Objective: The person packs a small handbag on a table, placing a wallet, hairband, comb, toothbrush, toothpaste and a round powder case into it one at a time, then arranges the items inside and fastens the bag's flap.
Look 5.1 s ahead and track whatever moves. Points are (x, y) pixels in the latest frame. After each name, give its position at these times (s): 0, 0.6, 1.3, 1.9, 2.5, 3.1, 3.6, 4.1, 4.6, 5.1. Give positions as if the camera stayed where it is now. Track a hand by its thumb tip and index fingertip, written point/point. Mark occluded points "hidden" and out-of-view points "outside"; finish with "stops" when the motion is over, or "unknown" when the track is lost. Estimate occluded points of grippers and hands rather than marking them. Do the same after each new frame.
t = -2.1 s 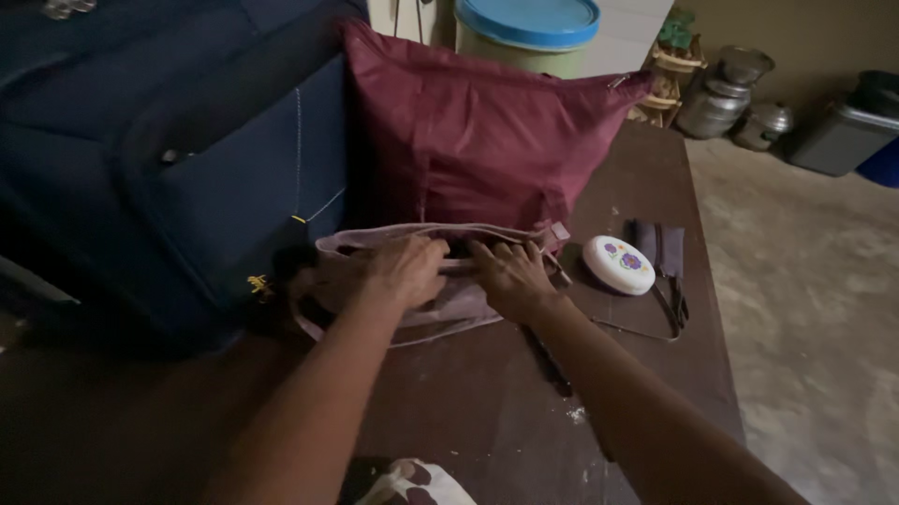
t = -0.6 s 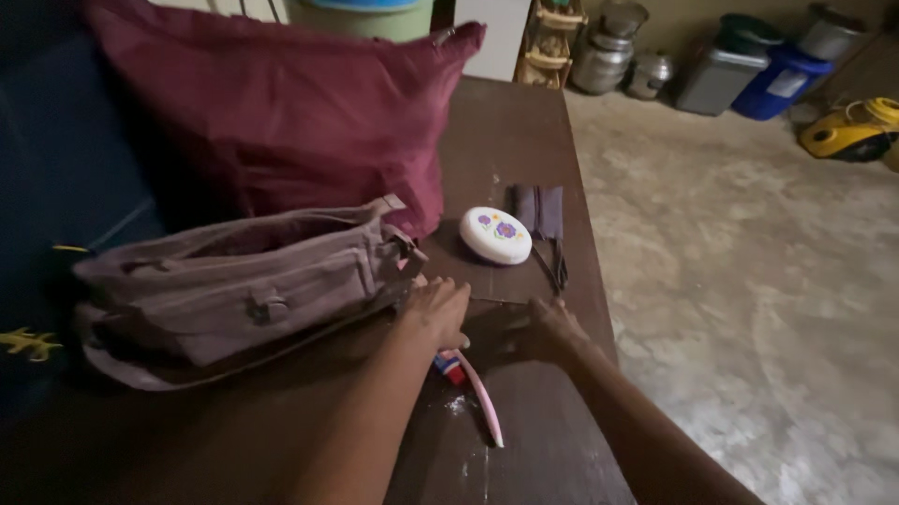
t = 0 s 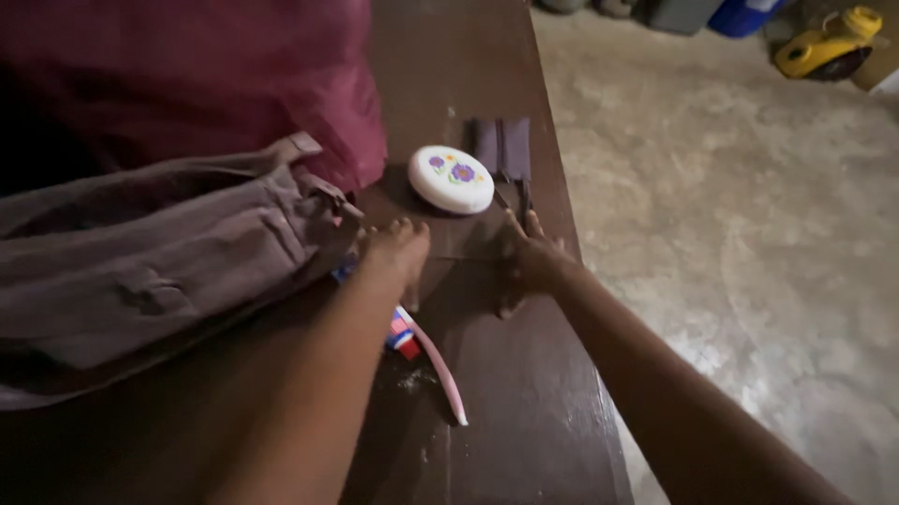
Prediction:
purple fabric wallet: (501, 147) (501, 147) (531, 178) (537, 173) (527, 201) (545, 230) (535, 197) (437, 81) (319, 49) (305, 62)
left hand: (412, 309)/(419, 229) (436, 309)/(417, 215) (426, 284)/(416, 225) (447, 283)/(414, 242) (432, 267)/(412, 243) (440, 253)/(430, 219) (451, 240)/(436, 210) (387, 115)/(394, 108) (290, 28)/(268, 51) (218, 95)/(220, 78)
right hand: (508, 312)/(507, 212) (502, 319)/(516, 207) (497, 310)/(477, 231) (508, 231)/(523, 198) (517, 245)/(523, 241) (504, 258)/(514, 238) (537, 208)/(549, 206) (451, 92)/(455, 87) (290, 68)/(264, 33) (248, 125)/(293, 114)

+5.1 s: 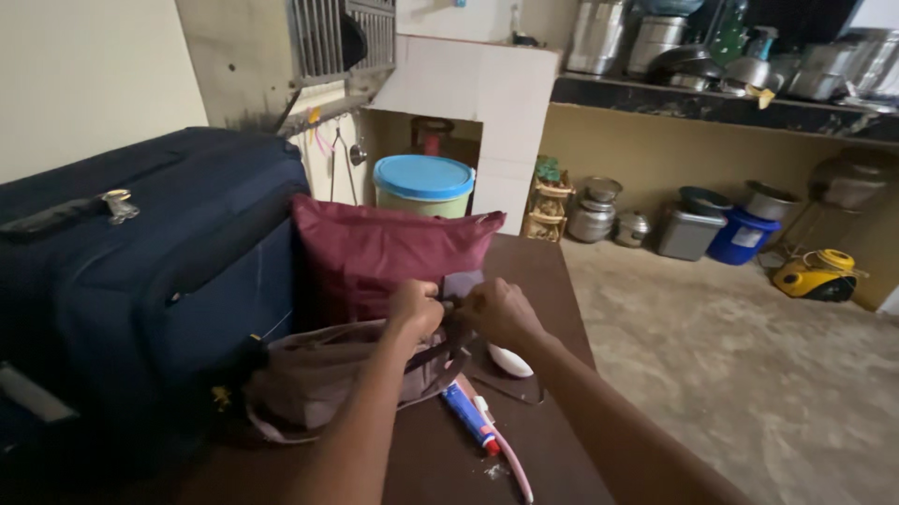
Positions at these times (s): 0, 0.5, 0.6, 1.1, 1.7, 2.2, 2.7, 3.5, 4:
purple fabric wallet: (458, 289) (414, 309) (399, 311) (392, 337) (398, 343) (423, 333) (438, 323) (428, 297) (439, 301)
left hand: (443, 304)/(440, 297) (397, 328)/(398, 317) (388, 334)/(389, 317) (359, 340)/(363, 313) (362, 318)/(340, 271) (405, 339)/(398, 329) (416, 329)/(402, 311) (445, 303)/(426, 302) (431, 317)/(435, 301)
right hand: (461, 315)/(473, 311) (399, 324)/(403, 326) (398, 331)/(396, 328) (431, 370)/(431, 359) (410, 343)/(413, 335) (442, 325)/(436, 323) (453, 305)/(447, 308) (450, 333)/(441, 317) (449, 334)/(451, 325)

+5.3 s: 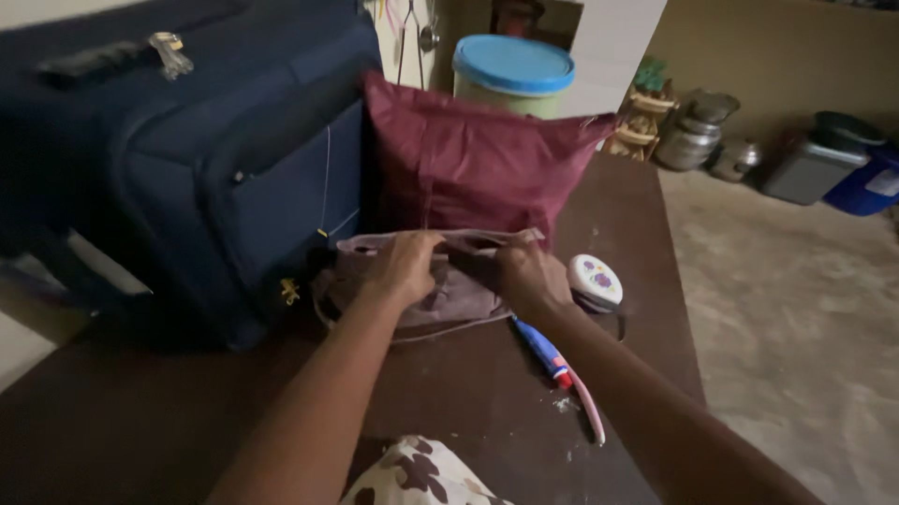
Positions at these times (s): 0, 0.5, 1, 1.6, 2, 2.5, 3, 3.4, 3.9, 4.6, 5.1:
purple fabric wallet: (475, 264) (459, 254) (433, 245) (433, 264) hidden hidden hidden hidden hidden hidden hidden
thin U-shaped hairband: (621, 331) (621, 331) (621, 331) (621, 331) (621, 331) (621, 331) (621, 331) (621, 331) (621, 331) (613, 344) (632, 314)
left hand: (433, 273)/(439, 253) (409, 283)/(411, 277) (396, 276)/(399, 264) (377, 282)/(389, 245) (405, 266)/(423, 249) (409, 259)/(408, 260) (424, 257)/(435, 243) (493, 283)/(492, 223) (600, 309)/(602, 240) (579, 358)/(575, 333) (586, 339)/(595, 321)
right hand: (507, 264)/(499, 257) (500, 262)/(481, 250) (450, 245)/(446, 234) (464, 252)/(466, 258) (441, 293)/(446, 271) (443, 288)/(458, 273) (471, 287)/(473, 244) (550, 282)/(559, 229) (654, 297)/(655, 278) (626, 357)/(612, 346) (630, 348)/(628, 345)

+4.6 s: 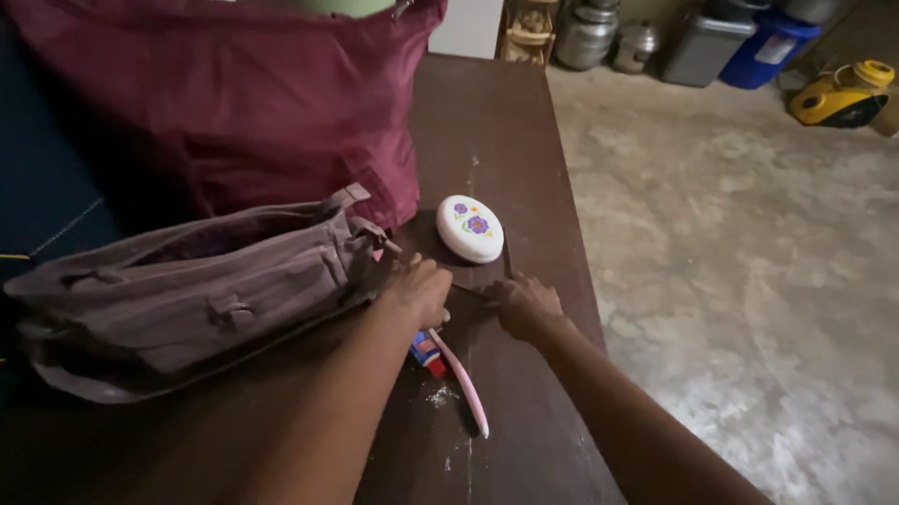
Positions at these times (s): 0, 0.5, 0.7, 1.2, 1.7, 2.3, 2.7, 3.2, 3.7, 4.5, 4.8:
thin U-shaped hairband: (482, 293) (488, 257) (491, 240) (484, 211) (425, 243) (411, 240) (428, 206) (360, 104) hidden hidden (182, 204)
pink toothbrush: (462, 379) (462, 379) (462, 379) (462, 379) (460, 376) (474, 271) (495, 187) (427, 108) (200, 108) (244, 210) (246, 213)
left hand: (443, 319)/(438, 288) (446, 296)/(456, 270) (466, 237)/(479, 223) (447, 212)/(456, 212) (422, 258)/(419, 258) (413, 237)/(408, 238) (424, 197)/(431, 189) (346, 120)/(347, 114) (100, 96)/(117, 101) (170, 215)/(186, 210) (156, 215)/(179, 205)
right hand: (503, 303)/(488, 291) (502, 294)/(502, 289) (508, 243)/(508, 241) (496, 214)/(501, 208) (453, 348)/(466, 323) (458, 272)/(488, 261) (486, 195)/(492, 194) (412, 122)/(458, 129) (246, 126)/(270, 119) (294, 225)/(295, 219) (294, 234)/(282, 214)

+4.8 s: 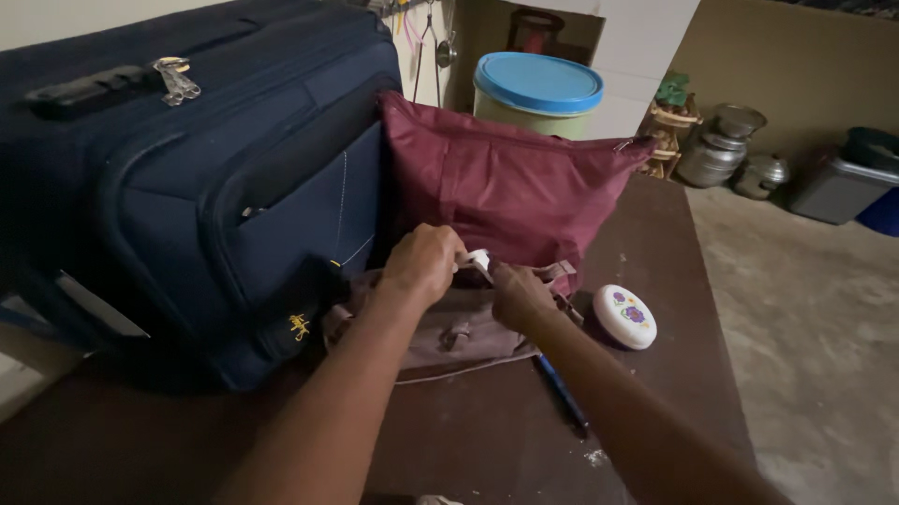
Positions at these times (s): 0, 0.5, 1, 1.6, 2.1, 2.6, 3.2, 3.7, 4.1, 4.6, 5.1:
thin U-shaped hairband: (464, 261) (473, 258) (483, 255) (470, 227) (487, 285) (450, 294) (450, 301) (464, 297) hidden hidden hidden
pink toothbrush: (487, 274) (471, 282) (450, 292) (450, 292) (450, 292) (450, 292) (450, 292) hidden hidden hidden hidden
left hand: (451, 265)/(462, 261) (481, 250)/(495, 245) (427, 273)/(422, 224) (423, 249)/(439, 233) (441, 289)/(458, 272) (431, 305)/(432, 292) (419, 329)/(431, 281) (445, 319)/(442, 315) (442, 336)/(434, 328) (442, 328)/(433, 313) (482, 308)/(483, 279)
right hand: (505, 295)/(496, 277) (515, 262)/(504, 256) (527, 249)/(524, 260) (502, 232)/(498, 226) (529, 284)/(524, 290) (481, 308)/(476, 304) (475, 314)/(464, 290) (470, 315)/(466, 276) (505, 310)/(500, 304) (493, 342)/(481, 282) (536, 308)/(527, 263)

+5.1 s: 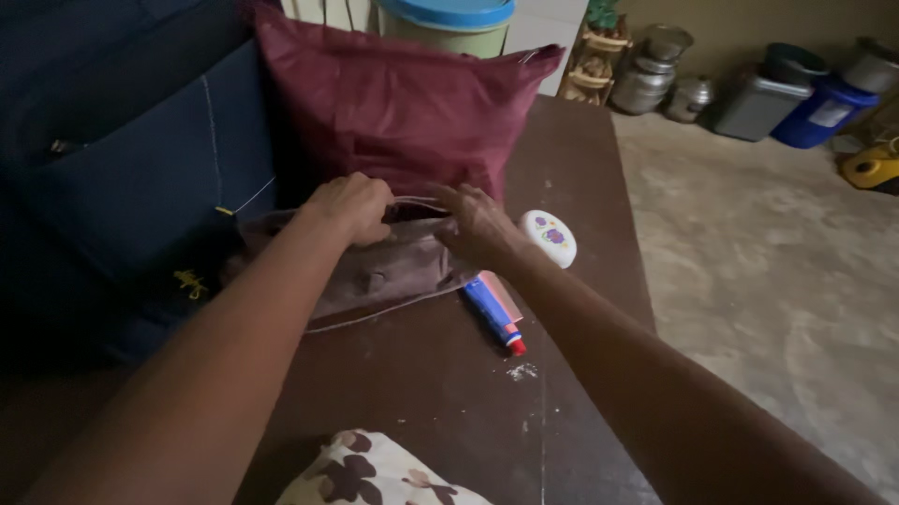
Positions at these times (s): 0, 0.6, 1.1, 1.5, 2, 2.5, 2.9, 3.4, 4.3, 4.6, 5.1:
blue toothpaste tube with red cap: (493, 313) (493, 313) (497, 329) (500, 314) (508, 299) (511, 306) (514, 306) (511, 299) stops
pink comb: (501, 296) (501, 296) (494, 294) (520, 276) (534, 283) (532, 284) (540, 295) (575, 244) (410, 201) (386, 207) (411, 205)
left hand: (384, 239)/(386, 210) (508, 279)/(503, 250) (479, 345)/(483, 324) (513, 346)/(498, 304) (524, 357)/(511, 320) (527, 345)/(511, 309) (520, 322)/(518, 291) (529, 270)/(542, 241) (326, 248)/(335, 232) (306, 256)/(310, 219) (327, 230)/(309, 232)
right hand: (443, 234)/(432, 189) (549, 272)/(559, 233) (533, 329)/(502, 306) (550, 338)/(534, 331) (557, 318)/(568, 309) (568, 318)/(566, 316) (583, 322)/(577, 310) (621, 251)/(635, 235) (474, 185)/(473, 178) (445, 187)/(448, 190) (473, 192)/(467, 188)

